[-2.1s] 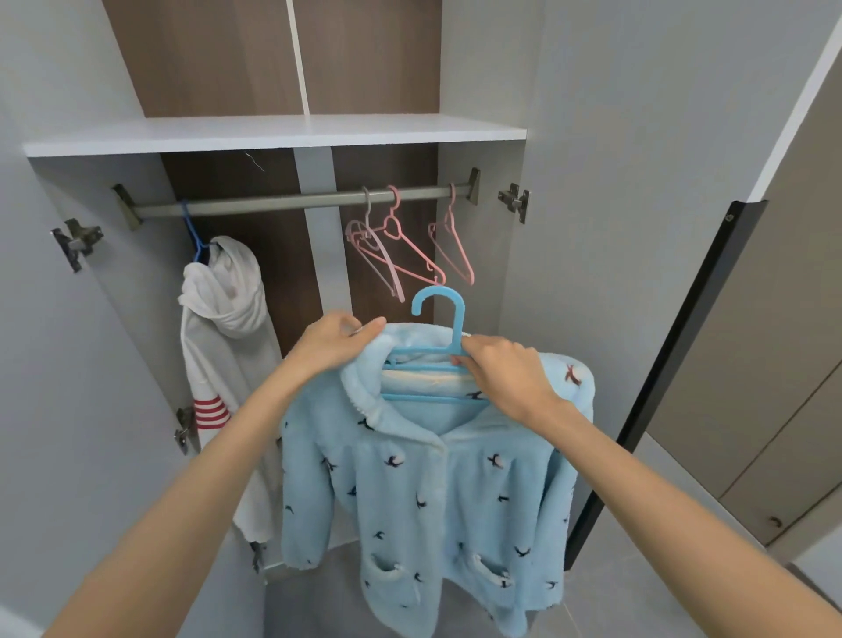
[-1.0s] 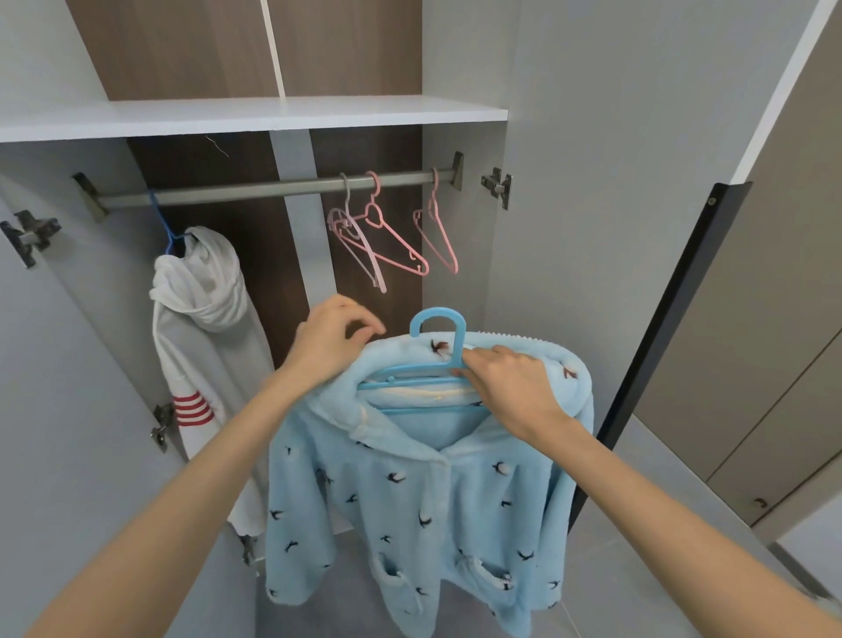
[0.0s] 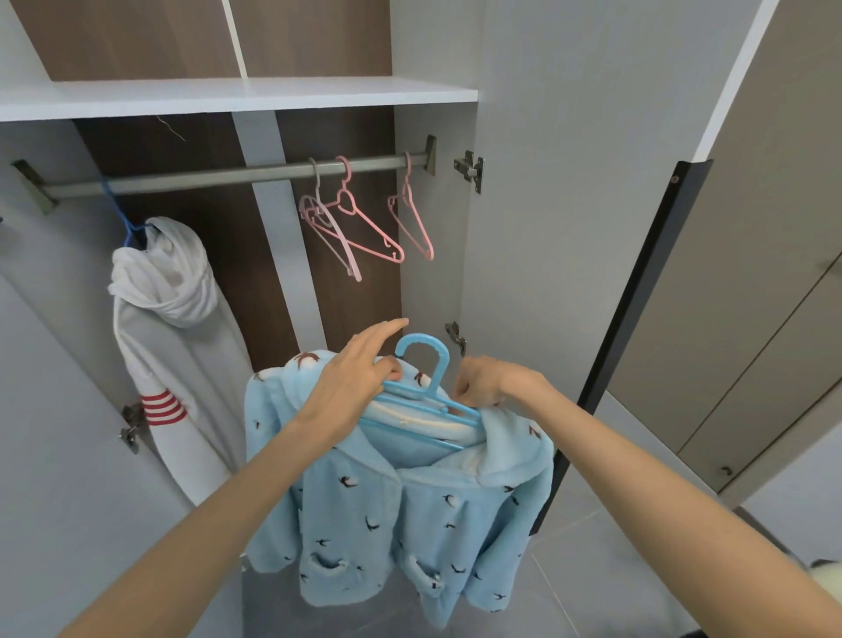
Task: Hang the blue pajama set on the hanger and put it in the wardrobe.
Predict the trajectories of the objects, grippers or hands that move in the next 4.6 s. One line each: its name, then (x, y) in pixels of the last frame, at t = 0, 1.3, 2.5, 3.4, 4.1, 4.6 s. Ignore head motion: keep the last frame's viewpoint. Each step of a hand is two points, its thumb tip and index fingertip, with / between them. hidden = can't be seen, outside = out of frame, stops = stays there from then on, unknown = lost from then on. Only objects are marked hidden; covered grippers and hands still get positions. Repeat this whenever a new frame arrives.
blue fleece pajama top: (395, 487) (393, 462) (377, 466) (422, 490) (420, 463) (432, 467)
light blue plastic hanger: (426, 399) (405, 376) (376, 362) (418, 367) (424, 360) (424, 359)
left hand: (401, 362)/(414, 329) (374, 343)/(378, 292) (338, 337)/(337, 310) (369, 381)/(373, 351) (367, 366)/(389, 328) (396, 352)/(395, 338)
right hand: (456, 404)/(473, 411) (447, 304)/(425, 338) (387, 364)/(387, 355) (423, 359)/(435, 352) (438, 353)/(452, 359) (435, 353)/(439, 342)

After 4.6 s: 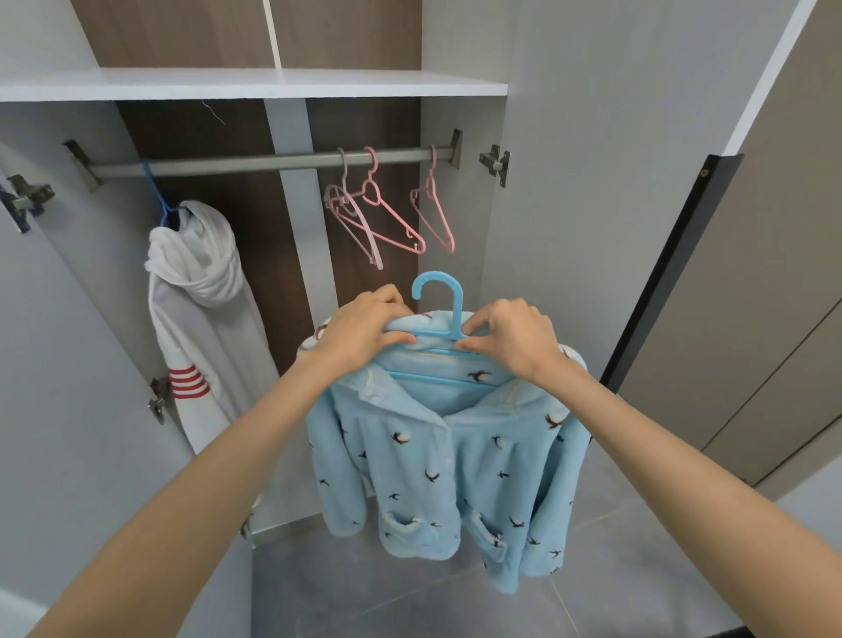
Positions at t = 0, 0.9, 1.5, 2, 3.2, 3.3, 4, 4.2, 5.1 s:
blue fleece pajama top: (447, 447) (414, 438) (360, 374) (307, 351) (302, 350) (285, 365) stops
light blue plastic hanger: (445, 342) (403, 305) (301, 232) (257, 190) (240, 191) (239, 185) (239, 185) (239, 185) hidden
left hand: (418, 335)/(417, 321) (338, 328)/(326, 308) (208, 250)/(195, 227) (174, 246)/(160, 214) (183, 207)/(168, 183) (186, 201)/(176, 182) (159, 245)/(144, 227) (108, 293)/(92, 272) unknown
right hand: (456, 337)/(460, 326) (395, 307)/(391, 319) (296, 240)/(298, 250) (249, 192)/(258, 210) (246, 194)/(250, 185) (240, 192)/(240, 183) (227, 225)/(215, 224) (192, 270)/(179, 268) outside

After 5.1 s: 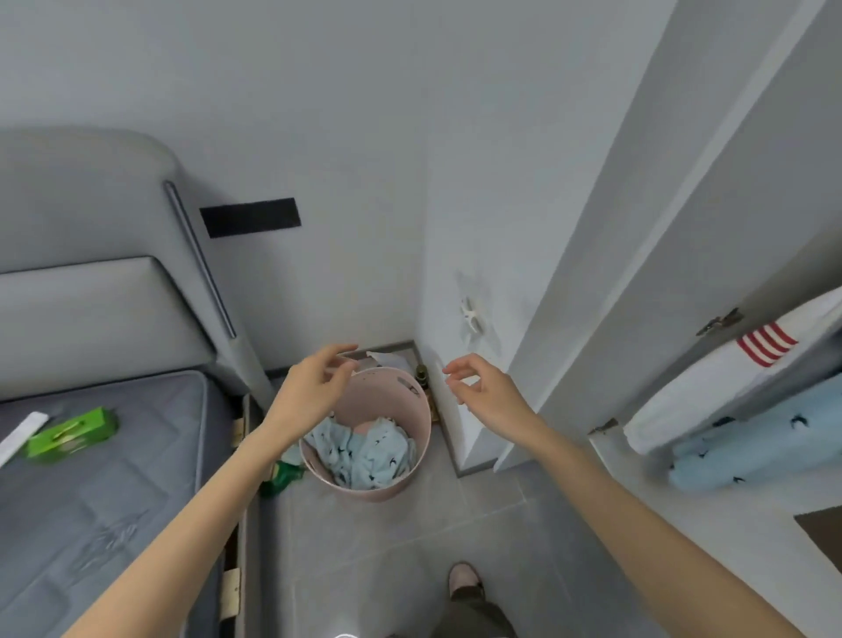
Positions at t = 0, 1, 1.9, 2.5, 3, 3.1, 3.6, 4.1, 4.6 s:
blue fleece pajama pants: (366, 454) (366, 454) (362, 449) (363, 448) (350, 410) (350, 396) (364, 334) (376, 299) (528, 410)
left hand: (354, 360)/(362, 343) (285, 369)/(290, 364) (307, 438)/(302, 417) (307, 435)/(301, 416) (326, 387)/(327, 359) (331, 369)/(337, 343) (356, 252)/(364, 254) (405, 93)/(401, 103) (548, 96)/(557, 107)
right hand: (449, 377)/(443, 371) (354, 392)/(349, 393) (356, 480)/(349, 473) (355, 473)/(351, 469) (351, 390)/(351, 390) (354, 368)/(352, 368) (375, 254)/(370, 252) (386, 256)/(397, 248) outside

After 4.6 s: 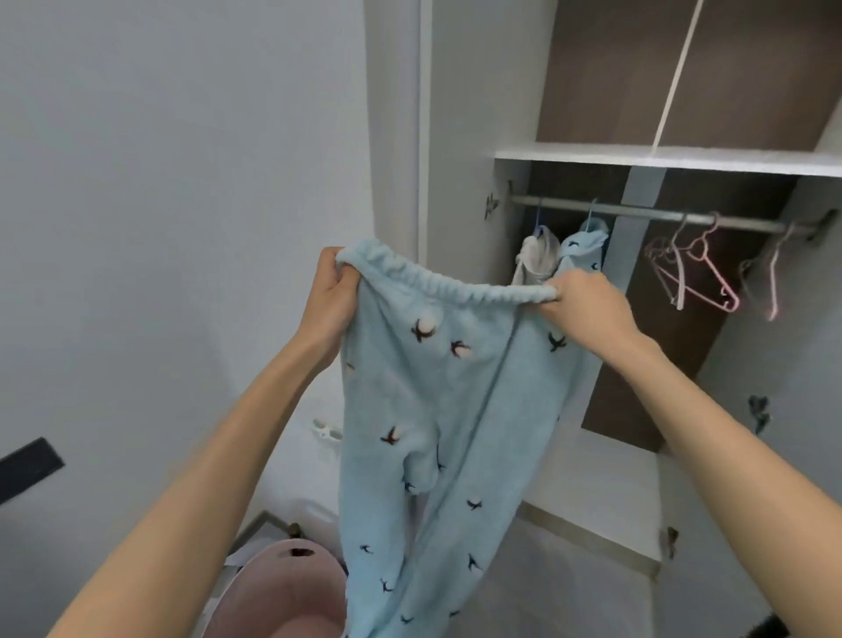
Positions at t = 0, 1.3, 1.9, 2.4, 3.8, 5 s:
blue fleece pajama pants: (434, 441) (577, 474) (561, 409) (614, 354) (615, 306) (616, 395)
pale pink plastic hanger: (674, 267) (674, 267) (674, 267) (674, 267) (703, 242) (727, 347)
left hand: (352, 254)/(358, 258) (519, 353)/(492, 354) (557, 283)/(550, 285) (619, 250)/(618, 254) (627, 255)/(627, 261) (695, 320)/(688, 327)
right hand: (530, 293)/(551, 318) (690, 395)/(751, 412) (703, 336)/(712, 344) (680, 325)/(675, 328) (724, 247)/(723, 251) (787, 348)/(798, 356)

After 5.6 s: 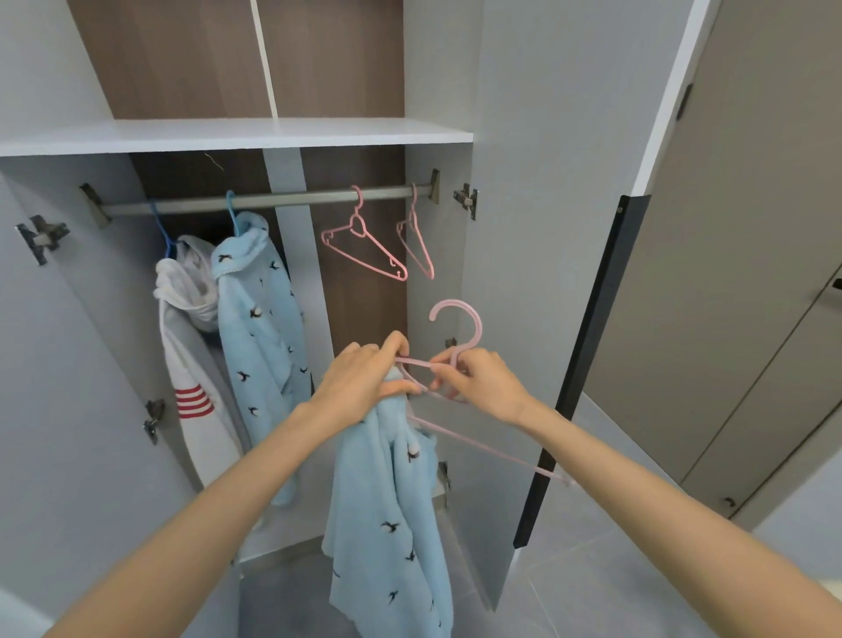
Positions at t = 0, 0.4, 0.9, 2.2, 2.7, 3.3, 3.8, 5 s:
blue fleece pajama pants: (388, 513) (375, 511) (382, 499) (365, 438) (359, 452) (369, 467) (369, 442) (388, 439)
pale pink plastic hanger: (450, 384) (499, 380) (506, 368) (437, 306) (380, 324) (344, 370) (371, 352) (381, 328)
left hand: (422, 383)/(401, 358) (401, 399)/(384, 394) (396, 378)/(377, 394) (397, 300)/(400, 290) (338, 314)/(346, 308) (302, 370)/(315, 363) (333, 343)/(341, 345) (296, 300)/(309, 312)
right hand: (432, 364)/(426, 378) (484, 360)/(482, 379) (473, 326)/(492, 367) (431, 373)/(430, 372) (480, 405)/(461, 400) (506, 389)/(488, 384) (435, 333)/(427, 330) (432, 334)/(423, 329)

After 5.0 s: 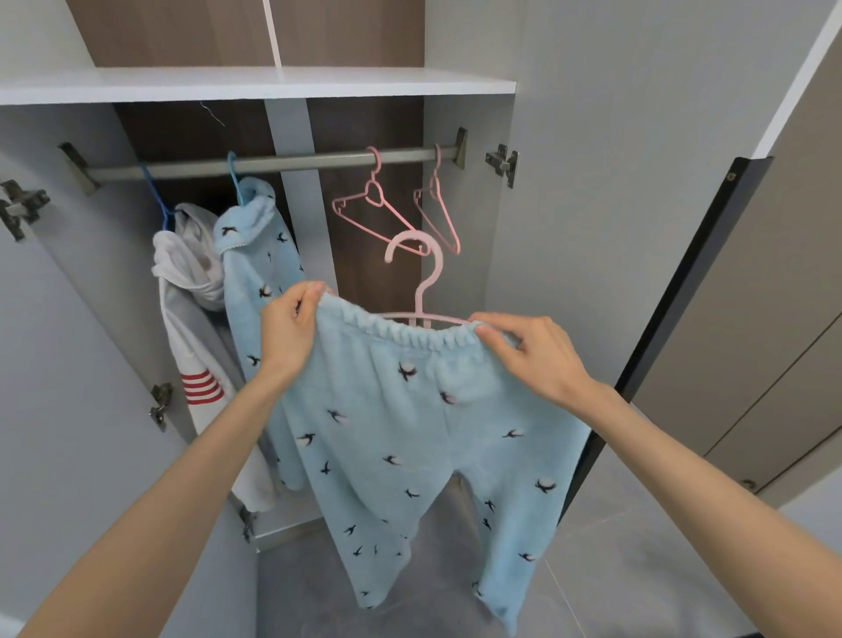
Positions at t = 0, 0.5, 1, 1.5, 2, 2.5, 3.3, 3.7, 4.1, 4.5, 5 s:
blue fleece pajama pants: (428, 447) (427, 450) (435, 433) (439, 420) (440, 444) (444, 438) (461, 453) (445, 446) (424, 448) (391, 448) (353, 369)
pale pink plastic hanger: (420, 320) (431, 310) (447, 277) (463, 278) (477, 298) (479, 286) (460, 302) (447, 302) (434, 299) (397, 305) (338, 232)
left hand: (317, 284)/(331, 298) (379, 303)/(383, 308) (399, 285)/(411, 275) (417, 288)/(433, 280) (421, 294)/(438, 288) (370, 281)/(385, 276) (439, 292)/(438, 307) (424, 290)/(427, 314) (418, 285)/(421, 303) (342, 302)/(343, 273) (273, 254)/(274, 230)
right hand: (480, 327)/(467, 320) (494, 330)/(484, 343) (504, 296)/(509, 299) (498, 281)/(496, 278) (493, 298)/(490, 313) (498, 287)/(494, 299) (499, 316)/(521, 308) (488, 314)/(494, 287) (445, 300)/(454, 316) (414, 313)/(415, 330) (344, 250)/(333, 248)

